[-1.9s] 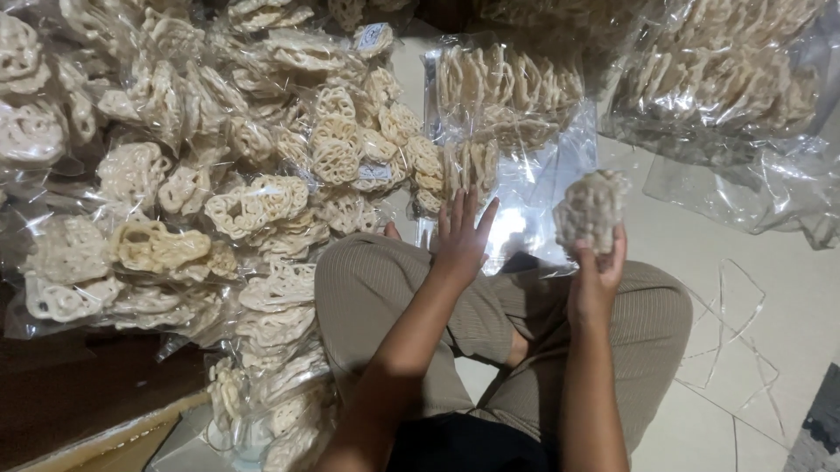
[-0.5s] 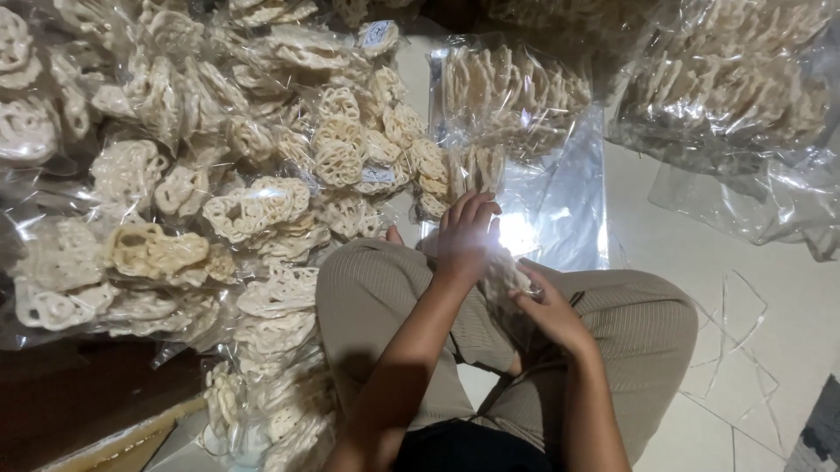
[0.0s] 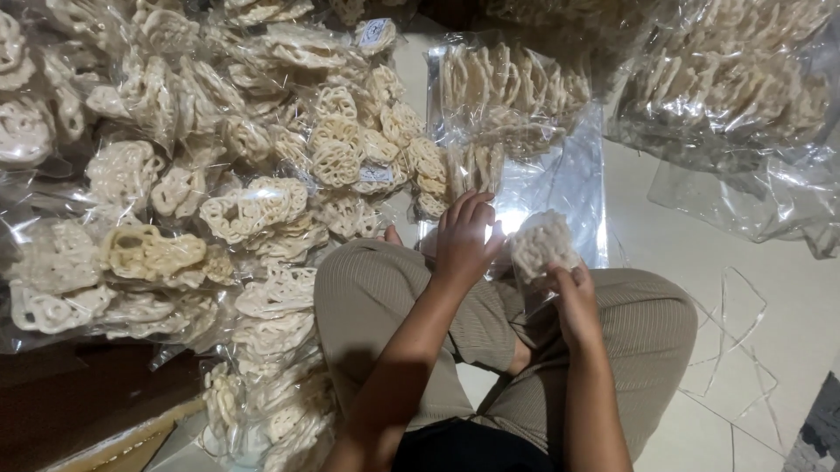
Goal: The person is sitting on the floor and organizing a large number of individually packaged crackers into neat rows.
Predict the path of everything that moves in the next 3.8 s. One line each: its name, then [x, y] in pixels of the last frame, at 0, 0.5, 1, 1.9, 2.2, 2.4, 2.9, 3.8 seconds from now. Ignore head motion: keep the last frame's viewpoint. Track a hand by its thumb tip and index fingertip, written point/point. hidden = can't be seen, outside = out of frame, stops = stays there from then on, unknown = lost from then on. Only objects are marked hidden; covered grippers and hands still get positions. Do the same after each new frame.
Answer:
packet of pale lattice crackers: [542, 246] [523, 214] [513, 171] [507, 175] [511, 182] stops
packet of yellowish lattice crackers: [427, 176] [427, 176] [427, 176] [427, 176] [427, 176] [427, 176] [426, 171] [423, 155]
left hand: [501, 222]/[490, 224] [501, 229]/[493, 231] [510, 235]/[501, 234] [517, 238]/[504, 236] [481, 200]/[480, 175] [412, 151]/[404, 129] [410, 127]/[395, 111] [409, 109]/[409, 102]
right hand: [540, 262]/[557, 248] [510, 234]/[534, 212] [506, 203]/[496, 174] [493, 199]/[523, 166] [491, 224]/[537, 186] [492, 221]/[532, 197] [489, 224]/[519, 202] [490, 223]/[520, 199]

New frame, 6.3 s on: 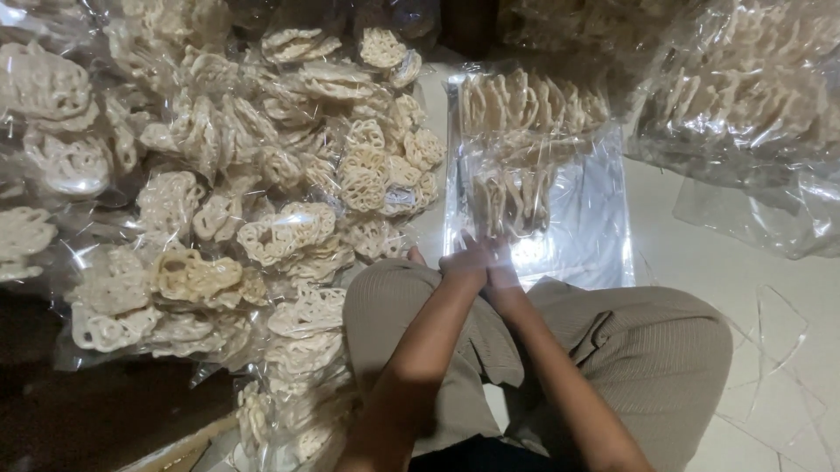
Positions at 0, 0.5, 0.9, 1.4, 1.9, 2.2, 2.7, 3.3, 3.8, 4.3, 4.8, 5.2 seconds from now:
packet of pale lattice crackers: [535, 199] [535, 199] [535, 199] [535, 199] [535, 199] [535, 199] [535, 199] [535, 199] [517, 193] [514, 181] stops
left hand: [459, 256]/[468, 238] [470, 286]/[462, 247] [471, 286]/[456, 242] [476, 278]/[457, 245] [474, 283]/[457, 245] [471, 285]/[457, 246] [464, 287]/[456, 245] [468, 286]/[457, 246] [474, 276]/[457, 243] [473, 278]/[461, 256] [472, 277]/[456, 245] [491, 275]/[455, 232]
right hand: [462, 265]/[464, 233] [471, 270]/[468, 230] [489, 271]/[491, 232] [472, 268]/[486, 228] [475, 271]/[477, 236] [501, 287]/[501, 267] [500, 263]/[524, 231] [517, 249]/[534, 217] [470, 245]/[524, 198] [481, 233]/[525, 185] [481, 239]/[525, 190] [489, 269]/[528, 233]

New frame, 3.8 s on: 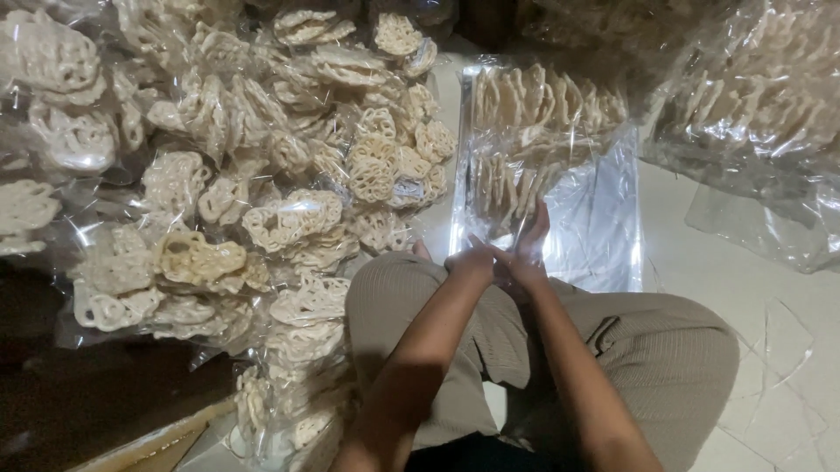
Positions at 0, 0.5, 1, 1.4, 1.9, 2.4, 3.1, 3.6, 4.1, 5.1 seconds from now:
packet of cream lattice crackers: hidden hidden hidden hidden [240, 148] [240, 148] [240, 148] [257, 148] [257, 145] [257, 140]
left hand: [484, 274]/[469, 239] [484, 276]/[472, 253] [482, 275]/[467, 241] [502, 274]/[467, 228] [513, 271]/[472, 216] [371, 205]/[317, 186] [322, 185]/[278, 158] [317, 181]/[274, 155] unknown
right hand: [484, 243]/[543, 197] [495, 230]/[544, 184] [495, 237]/[543, 188] [501, 267]/[543, 234] [511, 266]/[538, 236] [513, 269]/[537, 239] stops

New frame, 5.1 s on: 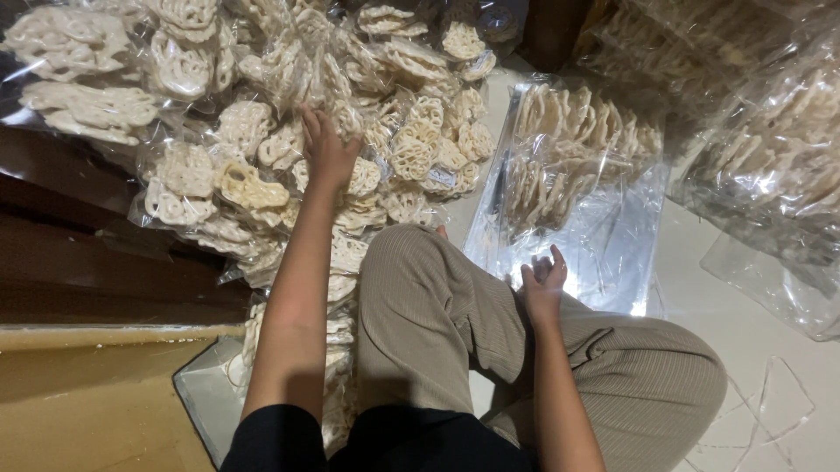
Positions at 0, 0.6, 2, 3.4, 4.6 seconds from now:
packet of cream lattice crackers: [324, 87] [325, 87] [349, 62] [551, 152] [554, 199]
left hand: [365, 141]/[321, 114] [360, 127]/[313, 109] [358, 98]/[331, 85] [483, 182]/[508, 176] [525, 241]/[516, 201]
right hand: [522, 270]/[555, 246] [523, 270]/[555, 247] [525, 272]/[557, 250] [501, 278]/[504, 264] [554, 229]/[586, 216]

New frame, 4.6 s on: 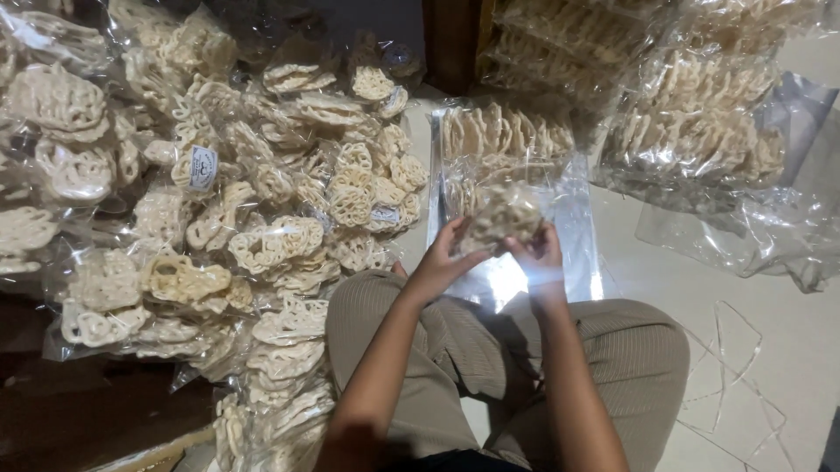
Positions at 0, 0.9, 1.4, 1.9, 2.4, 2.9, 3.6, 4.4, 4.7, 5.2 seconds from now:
packet of cream lattice crackers: [504, 216] [489, 226] [491, 247] [477, 253] [484, 247] [486, 244] [479, 217] [472, 225] [444, 210] [517, 206]
left hand: [487, 258]/[468, 222] [480, 245]/[473, 230] [463, 225]/[458, 208] [440, 215]/[441, 210] [445, 215]/[440, 217] [448, 215]/[445, 218] [482, 242]/[469, 225] [464, 227]/[455, 220] [438, 217]/[421, 214] [488, 223]/[473, 198]
right hand: [510, 238]/[534, 218] [489, 237]/[520, 205] [485, 256]/[513, 213] [476, 235]/[477, 207] [508, 214]/[499, 213] [528, 211]/[518, 212] [504, 220]/[514, 189] [465, 252]/[500, 203] [447, 281]/[464, 219] [508, 240]/[533, 219]

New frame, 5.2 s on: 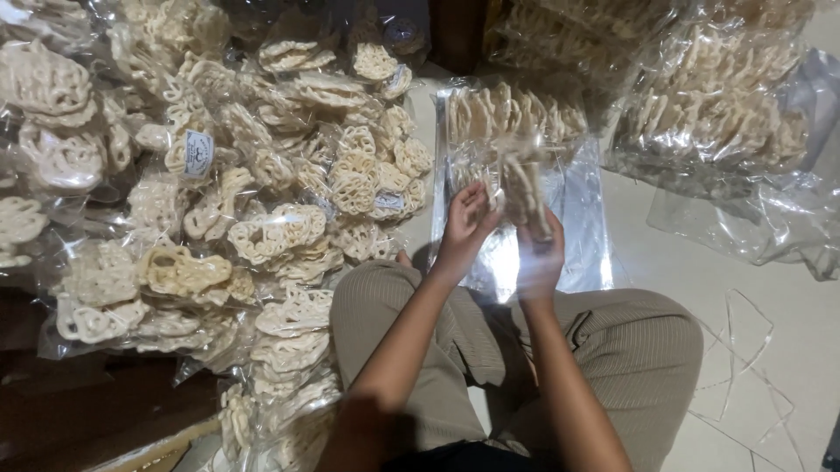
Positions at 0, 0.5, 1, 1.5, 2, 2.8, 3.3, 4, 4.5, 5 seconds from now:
packet of cream lattice crackers: [524, 194] [514, 224] [505, 226] [521, 233] [614, 237] [559, 246] [545, 206] [525, 190] [521, 192] [512, 197]
left hand: [493, 213]/[477, 186] [505, 191]/[499, 188] [488, 190]/[484, 192] [510, 207]/[506, 200] [521, 262]/[533, 228] [536, 246]/[528, 240] [608, 247]/[626, 244] [623, 253]/[625, 257] [619, 254]/[618, 260] [611, 264]/[597, 270]
right hand: [514, 230]/[540, 208] [511, 246]/[543, 229] [505, 247]/[531, 231] [518, 255]/[560, 227] [608, 267]/[649, 239] [549, 262]/[570, 240] [543, 221]/[566, 197] [513, 216]/[546, 178] [497, 238]/[529, 193] [508, 256]/[531, 206]

